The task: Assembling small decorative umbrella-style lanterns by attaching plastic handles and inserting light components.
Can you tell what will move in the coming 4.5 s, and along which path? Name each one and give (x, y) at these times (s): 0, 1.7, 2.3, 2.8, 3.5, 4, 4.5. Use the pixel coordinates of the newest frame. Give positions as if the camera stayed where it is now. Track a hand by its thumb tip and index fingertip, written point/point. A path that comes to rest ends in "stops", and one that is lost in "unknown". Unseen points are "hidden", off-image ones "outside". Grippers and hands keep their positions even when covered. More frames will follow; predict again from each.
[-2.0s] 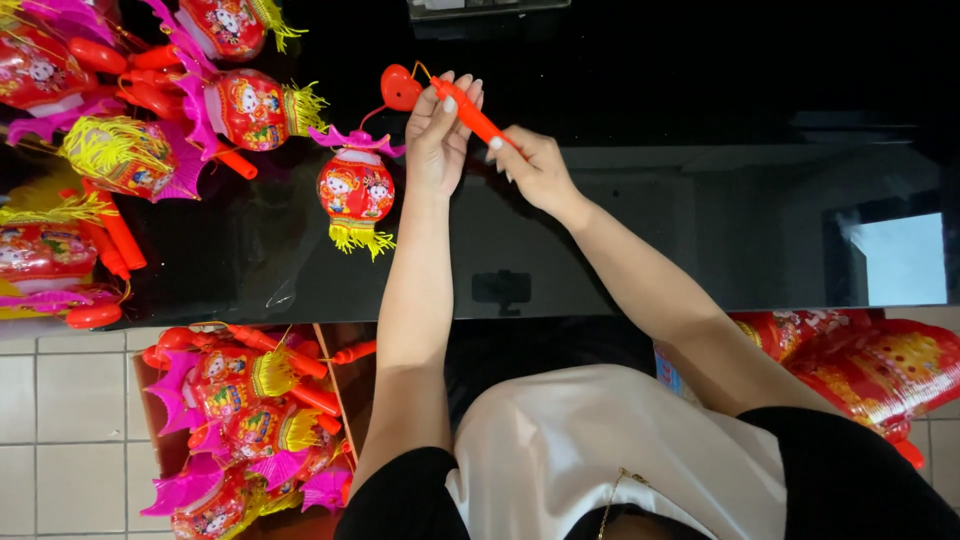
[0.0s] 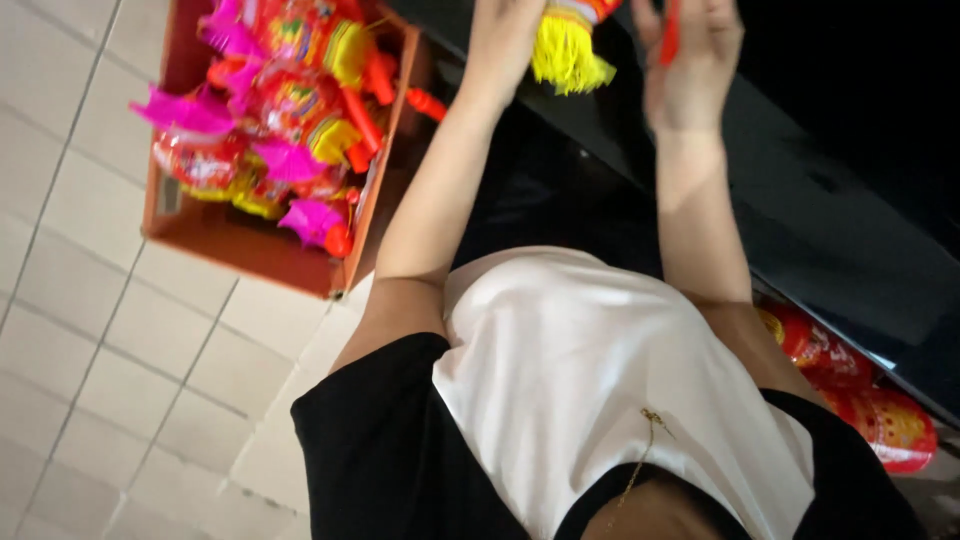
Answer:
red lantern with pink canopy and handle: (573, 18) (330, 106) stops

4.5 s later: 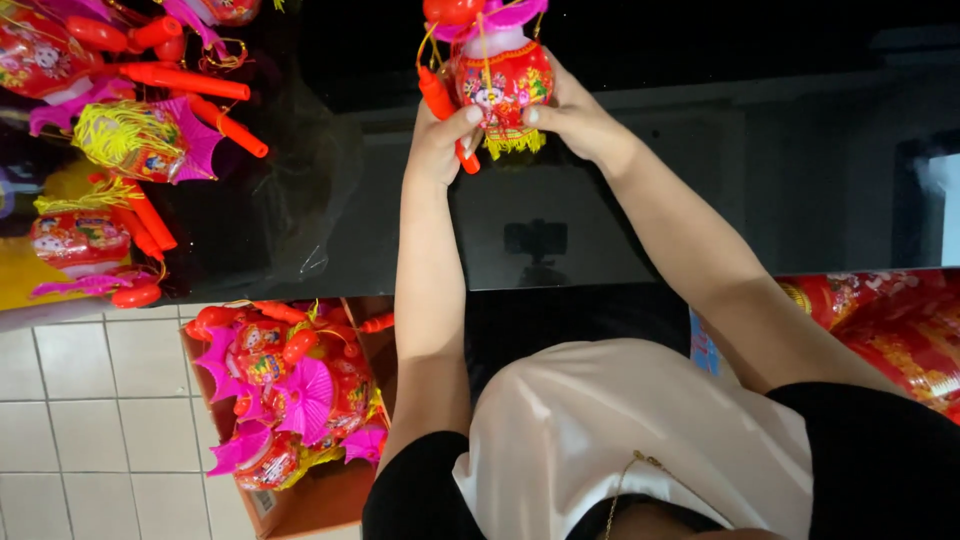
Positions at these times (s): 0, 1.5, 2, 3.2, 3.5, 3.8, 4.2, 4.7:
red lantern with pink canopy and yellow tassel: (504, 78) (533, 66) (527, 84) (592, 101) (596, 123) (590, 118) (521, 97) (410, 117)
red plastic handle tube: (449, 120) (445, 88) (456, 91) (504, 140) (517, 149) (509, 147) (438, 126) (479, 122)
left hand: (484, 110)/(482, 94) (447, 97)/(449, 38) (459, 98)/(463, 54) (511, 161)/(520, 131) (518, 176)/(536, 164) (505, 190)/(526, 147) (458, 145)/(459, 113) (460, 96)/(481, 74)
right hand: (524, 118)/(498, 60) (573, 79)/(513, 60) (558, 105)/(514, 51) (537, 132)/(521, 57) (551, 130)/(536, 54) (556, 131)/(541, 54) (550, 113)/(522, 76) (480, 109)/(471, 114)

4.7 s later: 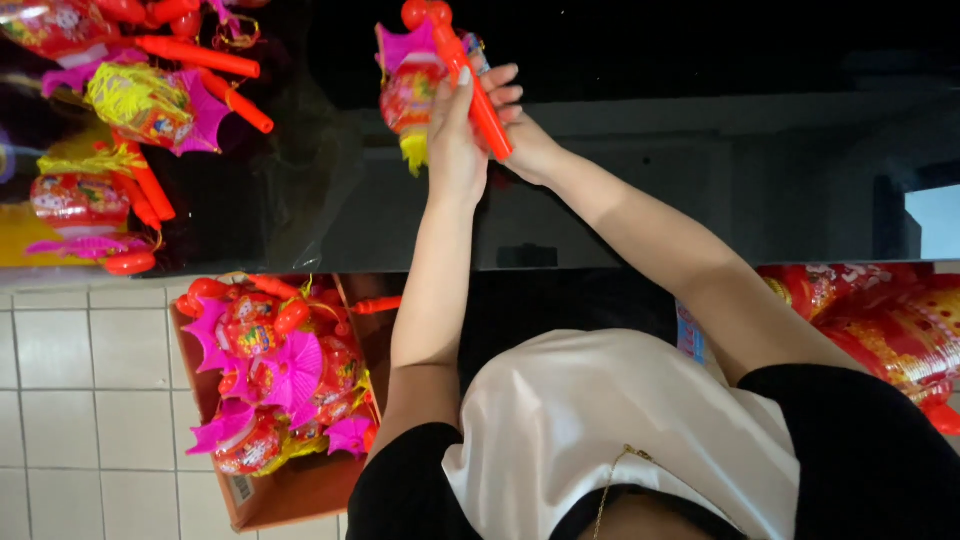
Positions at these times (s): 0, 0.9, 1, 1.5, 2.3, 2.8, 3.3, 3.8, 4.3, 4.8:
red lantern with pink canopy and yellow tassel: (414, 93) (368, 128) (365, 135) (363, 143) (362, 149) (363, 151) (354, 158) (353, 164) (352, 170) (347, 177)
red plastic handle tube: (478, 102) (491, 59) (491, 59) (488, 69) (489, 74) (472, 77) (469, 85) (474, 76) (428, 84) (431, 75)
blue and white batteries: (477, 56) (477, 56) (477, 56) (477, 56) (477, 56) (477, 56) (477, 56) (477, 56) (477, 56) (453, 67)
left hand: (462, 75)/(482, 58) (451, 51)/(454, 29) (448, 55)/(450, 32) (446, 59)/(449, 39) (448, 58)/(451, 44) (443, 61)/(440, 45) (433, 50)/(426, 56) (396, 54)/(397, 49) (389, 57)/(405, 49) (395, 51)/(419, 57)
right hand: (480, 94)/(471, 101) (511, 71)/(503, 54) (518, 66)/(507, 50) (511, 76)/(508, 76) (502, 87)/(509, 73) (492, 95)/(488, 67) (473, 99)/(457, 99) (496, 89)/(494, 63) (472, 80)/(465, 56) (456, 68)/(465, 60)

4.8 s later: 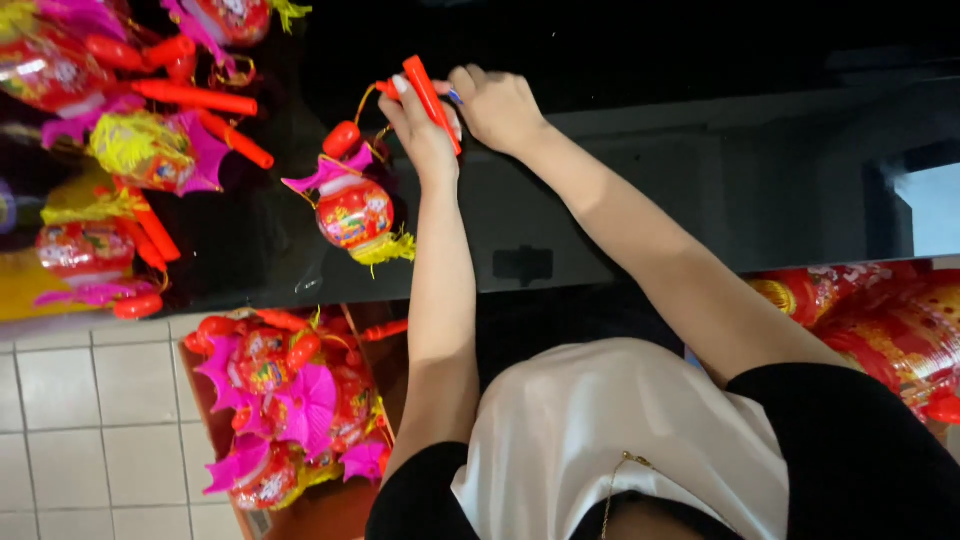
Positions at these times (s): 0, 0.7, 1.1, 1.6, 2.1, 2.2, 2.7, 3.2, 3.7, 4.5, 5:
red lantern with pink canopy and yellow tassel: (354, 210) (356, 202) (358, 201) (361, 195) (370, 183) (372, 182) (372, 179) (370, 178) stops
red plastic handle tube: (432, 105) (467, 104) (470, 104) (490, 113) (514, 123) (519, 126) (515, 124) (497, 104) (484, 93) (486, 92) (474, 89)
blue and white batteries: (451, 93) (516, 45) (502, 55) (507, 76) (551, 96) (557, 100) (558, 84) (529, 46) (507, 37) (509, 41) (500, 36)
left hand: (396, 85)/(419, 88) (444, 75)/(454, 87) (447, 79)/(465, 81) (480, 88)/(482, 96) (517, 113)/(506, 116) (522, 116)/(508, 123) (517, 112)/(506, 115) (490, 98)/(479, 96) (476, 89)/(467, 87) (482, 91)/(472, 88) (470, 93)/(460, 88)
right hand: (455, 94)/(464, 87) (508, 59)/(487, 38) (506, 56)/(478, 38) (501, 77)/(488, 65) (542, 123)/(525, 105) (550, 126)/(533, 113) (535, 111)/(521, 107) (502, 69)/(516, 60) (484, 36)/(500, 39) (489, 40)/(501, 48) (495, 27)/(503, 48)

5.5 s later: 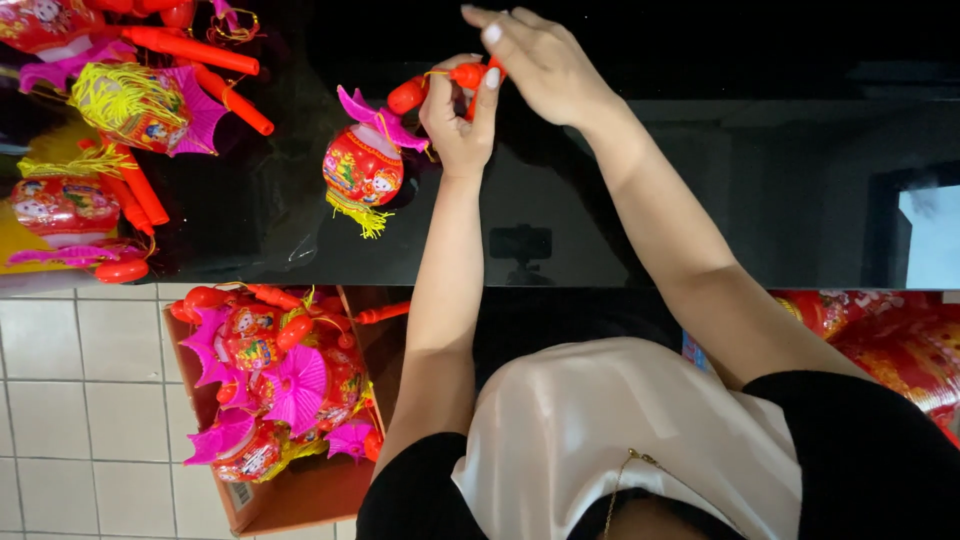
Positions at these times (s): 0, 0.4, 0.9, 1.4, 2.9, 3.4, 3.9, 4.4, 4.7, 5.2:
red plastic handle tube: (485, 85) (490, 68) (493, 71) (505, 86) (514, 78) (520, 83) (524, 87) (522, 84) (532, 97) (529, 98)
blue and white batteries: (531, 6) outside (523, 35) (537, 39) hidden hidden hidden hidden hidden hidden
left hand: (489, 74)/(477, 66) (482, 69)/(474, 64) (483, 71)/(478, 69) (496, 77)/(489, 77) (477, 40)/(475, 53) (492, 57)/(495, 41) (496, 63)/(496, 31) (492, 56)/(491, 51) (495, 65)/(493, 40) (499, 64)/(494, 44)
right hand: (501, 20)/(471, 10) outside (520, 26)/(500, 7) (511, 53)/(518, 52) (512, 89)/(511, 62) (512, 96)/(520, 79) (527, 77)/(521, 64) (512, 100)/(519, 75) (528, 85)/(515, 88) (516, 102)/(529, 92)

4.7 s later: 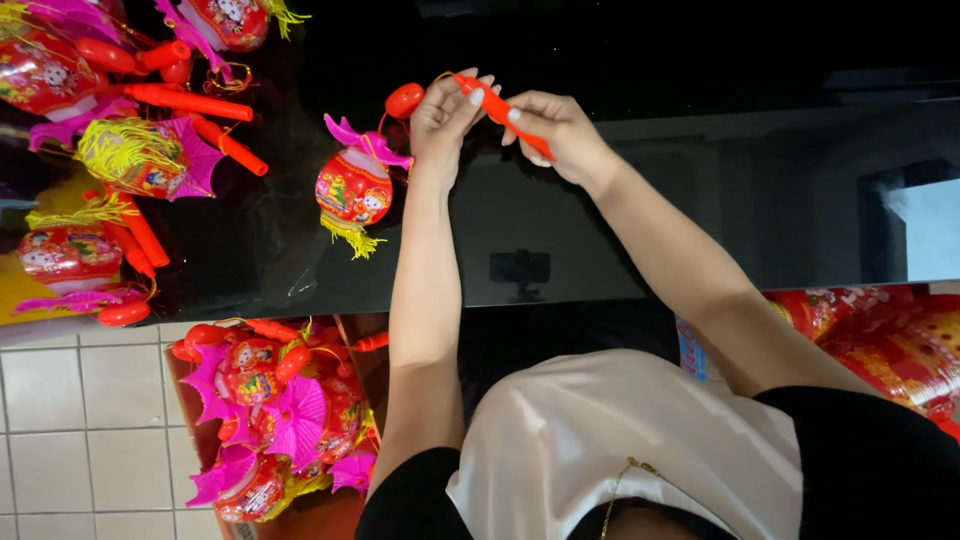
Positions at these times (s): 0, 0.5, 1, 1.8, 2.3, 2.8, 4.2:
red lantern with pink canopy and yellow tassel: (354, 187) (354, 183) (367, 170) (363, 163) (364, 152) (366, 148) (493, 137)
red plastic handle tube: (514, 123) (512, 124) (517, 125) (517, 128) (519, 133) (534, 107) (551, 116)
left hand: (478, 96)/(475, 74) (482, 95)/(477, 77) (486, 97)/(479, 74) (483, 101)/(481, 64) (487, 104)/(482, 63) (522, 159)/(500, 101) (457, 152)/(494, 120)
right hand: (510, 112)/(498, 116) (500, 128)/(512, 118) (503, 119)/(506, 116) (512, 104)/(491, 125) (508, 116)/(495, 124) (540, 91)/(520, 110) (554, 99)/(540, 104)

